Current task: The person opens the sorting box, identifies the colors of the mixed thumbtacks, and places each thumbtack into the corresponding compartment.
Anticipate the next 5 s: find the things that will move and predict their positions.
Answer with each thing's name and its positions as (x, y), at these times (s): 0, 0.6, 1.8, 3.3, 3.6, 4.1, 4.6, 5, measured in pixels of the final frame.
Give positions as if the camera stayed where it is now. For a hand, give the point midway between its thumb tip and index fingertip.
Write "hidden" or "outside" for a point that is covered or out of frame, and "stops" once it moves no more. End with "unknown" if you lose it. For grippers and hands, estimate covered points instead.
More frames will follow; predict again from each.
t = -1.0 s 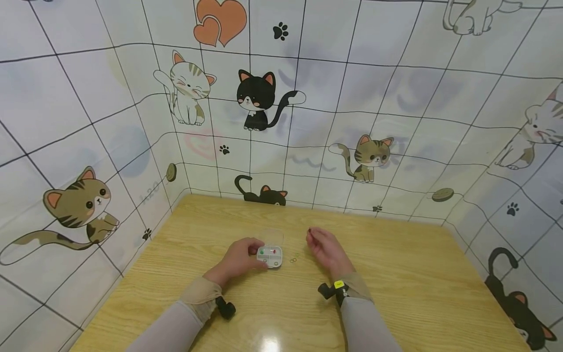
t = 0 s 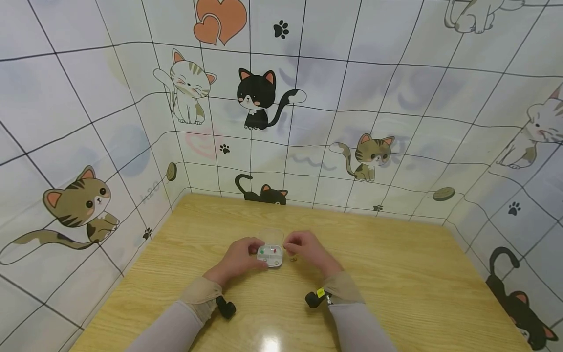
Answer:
black thumbtack: (284, 246) hidden (278, 261) stops
green thumbtack: hidden hidden hidden (308, 232) (311, 230) (310, 230) (287, 235) (271, 245)
right hand: (288, 247) (279, 258) (300, 254) (310, 231) (314, 230) (312, 230) (290, 234) (276, 242)

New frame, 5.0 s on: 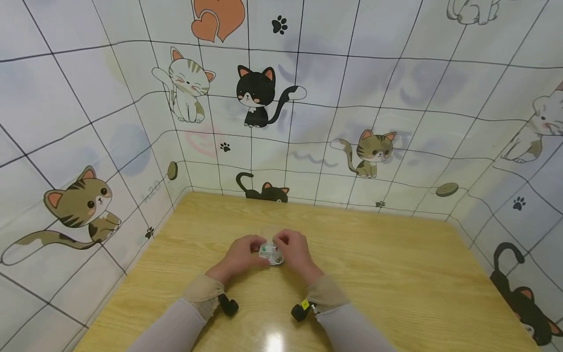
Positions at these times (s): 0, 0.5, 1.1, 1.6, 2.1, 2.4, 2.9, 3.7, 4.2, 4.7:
red thumbtack: (297, 256) (297, 256) (297, 256) hidden hidden hidden hidden (295, 235) (308, 224) (304, 225)
right hand: (278, 240) (277, 241) (301, 252) (300, 257) (297, 255) (298, 256) (299, 254) (299, 234) (314, 222) (308, 225)

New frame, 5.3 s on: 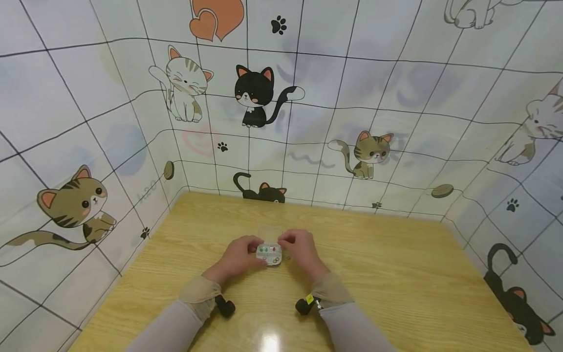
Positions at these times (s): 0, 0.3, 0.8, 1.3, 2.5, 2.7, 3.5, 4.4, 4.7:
blue thumbtack: (289, 257) hidden hidden hidden hidden hidden (294, 240) (308, 230) (308, 230)
right hand: (282, 242) (280, 246) (284, 245) (290, 259) (287, 253) (287, 250) (298, 236) (311, 230) (310, 230)

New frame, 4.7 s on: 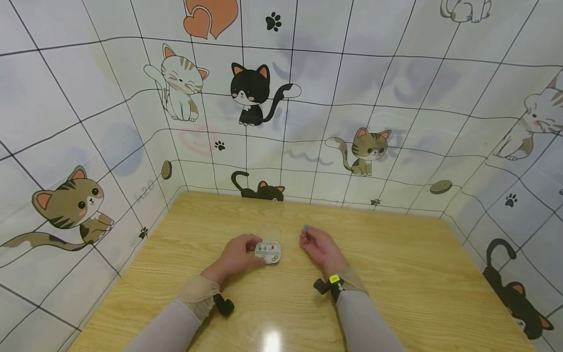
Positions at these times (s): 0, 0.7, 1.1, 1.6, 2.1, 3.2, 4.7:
blue thumbtack: (306, 228) (278, 239) (268, 244) hidden hidden hidden hidden
right hand: (309, 228) (281, 240) (271, 248) (269, 257) (275, 250) (278, 238) (279, 249)

